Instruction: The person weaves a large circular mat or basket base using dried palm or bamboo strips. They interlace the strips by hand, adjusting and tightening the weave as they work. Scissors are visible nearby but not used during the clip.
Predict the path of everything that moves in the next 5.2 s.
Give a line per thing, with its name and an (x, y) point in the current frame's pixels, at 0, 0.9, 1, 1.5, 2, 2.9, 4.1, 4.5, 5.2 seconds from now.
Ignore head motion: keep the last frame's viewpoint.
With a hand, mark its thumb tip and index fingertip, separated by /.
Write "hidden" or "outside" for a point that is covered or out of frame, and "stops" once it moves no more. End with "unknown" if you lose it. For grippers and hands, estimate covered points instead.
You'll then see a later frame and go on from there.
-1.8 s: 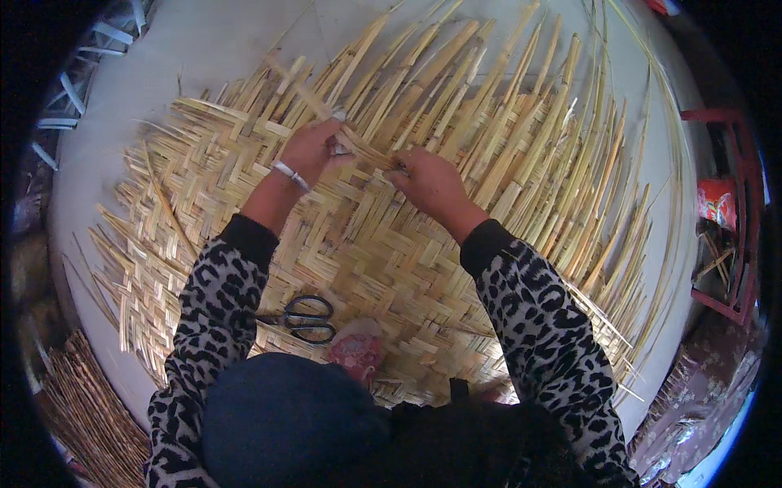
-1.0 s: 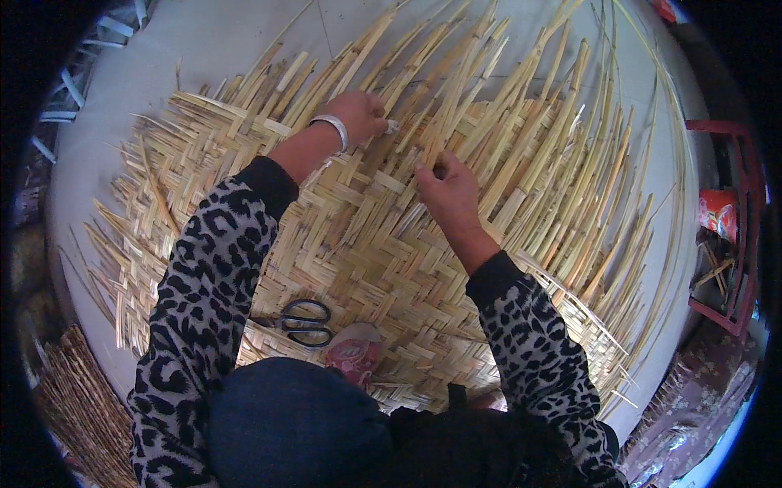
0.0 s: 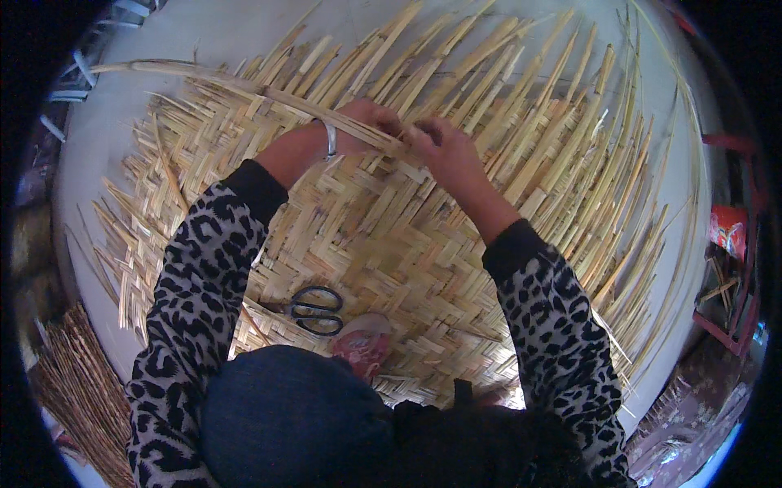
long flat bamboo strip: (275, 95) (283, 102) (283, 99) (275, 107) (287, 131) (385, 85) (348, 80) (348, 86) (310, 99)
left hand: (390, 149)/(394, 136) (389, 146)/(386, 136) (387, 148)/(385, 138) (389, 148)/(391, 141) (341, 197)/(329, 184) (398, 118)/(406, 115) (397, 133)/(390, 120) (393, 144)/(392, 131) (397, 142)/(402, 134)
right hand: (413, 135)/(417, 134) (400, 124)/(401, 126) (398, 131)/(401, 129) (400, 136)/(416, 136) (386, 145)/(400, 139) (440, 69)/(448, 62) (424, 160)/(431, 156) (420, 166)/(428, 162) (415, 173)/(427, 169)

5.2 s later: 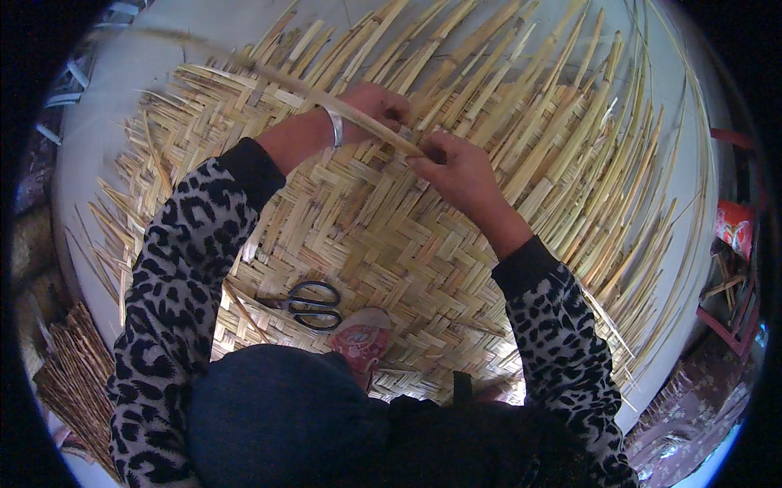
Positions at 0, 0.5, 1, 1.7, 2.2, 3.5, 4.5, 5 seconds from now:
long flat bamboo strip: (299, 88) (319, 82) (415, 63) (478, 85) (375, 64) (409, 57) (289, 93) (282, 91)
left hand: (394, 130)/(399, 121) (388, 114)/(392, 104) (399, 114)/(404, 107) (419, 137)/(408, 118) (408, 117)/(415, 106) (411, 89)/(400, 92) (335, 103)/(333, 100) (302, 93)/(305, 94)
right hand: (413, 162)/(426, 158) (414, 163)/(427, 159) (428, 153)/(432, 152) (438, 144)/(443, 147) (423, 158)/(428, 149) (425, 180)/(418, 153) (378, 153)/(396, 150) (388, 150)/(397, 146)

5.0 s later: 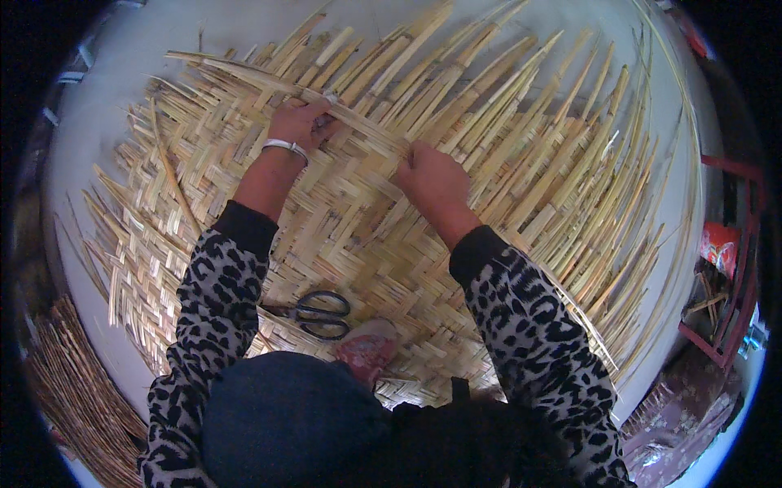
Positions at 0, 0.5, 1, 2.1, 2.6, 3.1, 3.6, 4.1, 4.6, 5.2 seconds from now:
long flat bamboo strip: (305, 95) (345, 81) (449, 66) (282, 75) (307, 54) (352, 20) (359, 30) (348, 61) (269, 52) (260, 73)
left hand: (324, 100)/(326, 101) (340, 79)/(341, 70) (402, 95)/(387, 94) (316, 88)/(319, 77) (299, 61)/(310, 51) (334, 70)/(328, 57) (329, 80)/(315, 74) (329, 75)/(331, 68) (297, 69)/(298, 60) (289, 92)/(281, 82)
right hand: (408, 167)/(415, 164) (381, 134)/(393, 133) (400, 128)/(409, 130) (399, 138)/(398, 131) (329, 95)/(344, 97) (340, 90)/(347, 96) (345, 91)/(349, 96) (343, 96)/(349, 97) (346, 104)/(347, 91) (346, 131)/(337, 112)

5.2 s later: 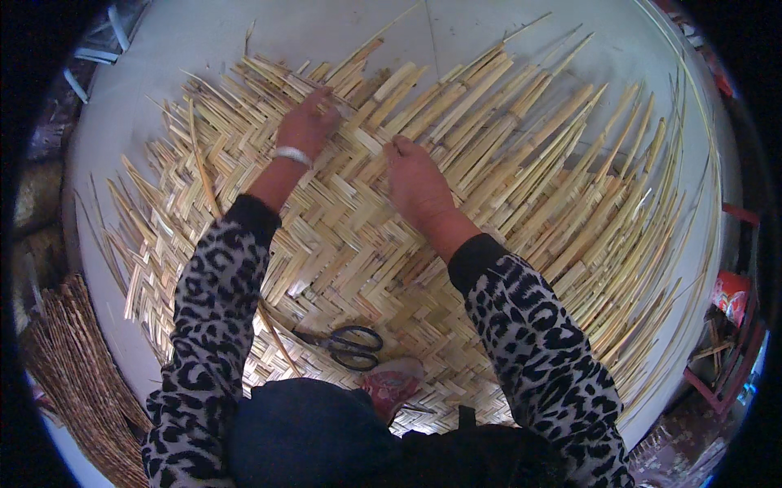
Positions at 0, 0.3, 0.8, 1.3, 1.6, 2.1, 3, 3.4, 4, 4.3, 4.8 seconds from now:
long split-tipped bamboo strip: hidden hidden (583, 346) (598, 360) (610, 378) (591, 375) (633, 275) (625, 264) (633, 343) (619, 358) (618, 381)
left hand: (340, 118)/(331, 105) (374, 163)/(356, 157) (370, 166)/(364, 152) (490, 226)/(492, 199) (565, 325)/(578, 309) (562, 332)/(566, 318) (582, 308)/(580, 295) (583, 301)/(579, 286) (580, 310)/(579, 299) (572, 316)/(573, 304) (555, 325)/(570, 317)
right hand: (398, 170)/(390, 149) (418, 208)/(410, 187) (579, 354)/(581, 341) (591, 376)/(591, 361) (603, 385)/(602, 379) (608, 349)/(603, 337) (600, 307)/(595, 302) (624, 321)/(613, 307) (597, 323)/(596, 314) (594, 333)/(592, 329) (586, 345)/(585, 339)

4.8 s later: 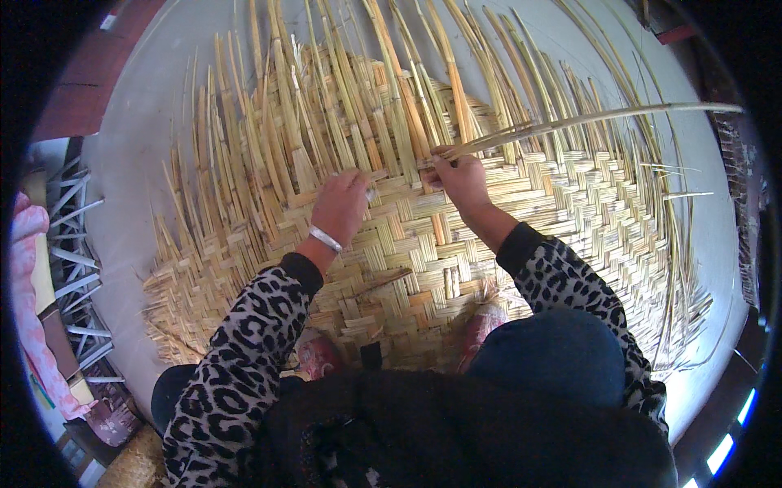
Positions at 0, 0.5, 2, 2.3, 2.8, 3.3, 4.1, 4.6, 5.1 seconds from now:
long split-tipped bamboo strip: (538, 129) (546, 145) (429, 116) (425, 111) (430, 110) (436, 110) (436, 111) (454, 113) (473, 82)
left hand: (363, 193)/(365, 173) (422, 168)/(426, 151) (428, 152)/(419, 149) (426, 149)/(419, 149) (433, 151)/(423, 151) (435, 150)/(426, 150) (437, 152)/(429, 153) (445, 155)/(437, 149) (461, 138)/(446, 127)
right hand: (435, 158)/(432, 155) (494, 144)/(492, 140) (485, 115)/(491, 108) (485, 121)/(483, 107) (482, 119)/(483, 117) (477, 116)/(480, 126) (481, 134)/(476, 135) (480, 127)/(475, 131) (476, 135)/(479, 125)

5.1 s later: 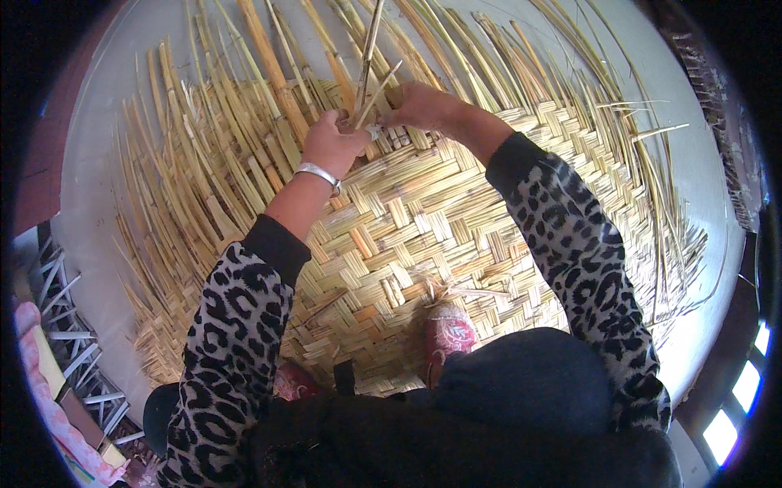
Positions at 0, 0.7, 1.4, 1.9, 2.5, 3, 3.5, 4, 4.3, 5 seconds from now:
long split-tipped bamboo strip: (365, 67) (348, 89) (495, 71) (522, 106) (549, 111) (519, 79) (545, 104) (561, 102) (568, 103) (587, 106)
left hand: (366, 134)/(351, 125) (357, 123)/(362, 119) (381, 130)/(383, 128) (383, 140)/(384, 128) (446, 125)/(455, 114) (453, 124)/(450, 117) (451, 117)/(450, 109) (479, 113)/(476, 112) (479, 114)/(476, 109) (494, 112)/(488, 104)
right hand: (382, 125)/(388, 111) (390, 123)/(401, 111) (430, 106)/(423, 97) (445, 128)/(440, 119) (465, 130)/(450, 114) (503, 110)/(495, 103) (494, 110)/(491, 112) (504, 109)/(500, 109) (527, 106)/(521, 108) (552, 102)/(545, 105)

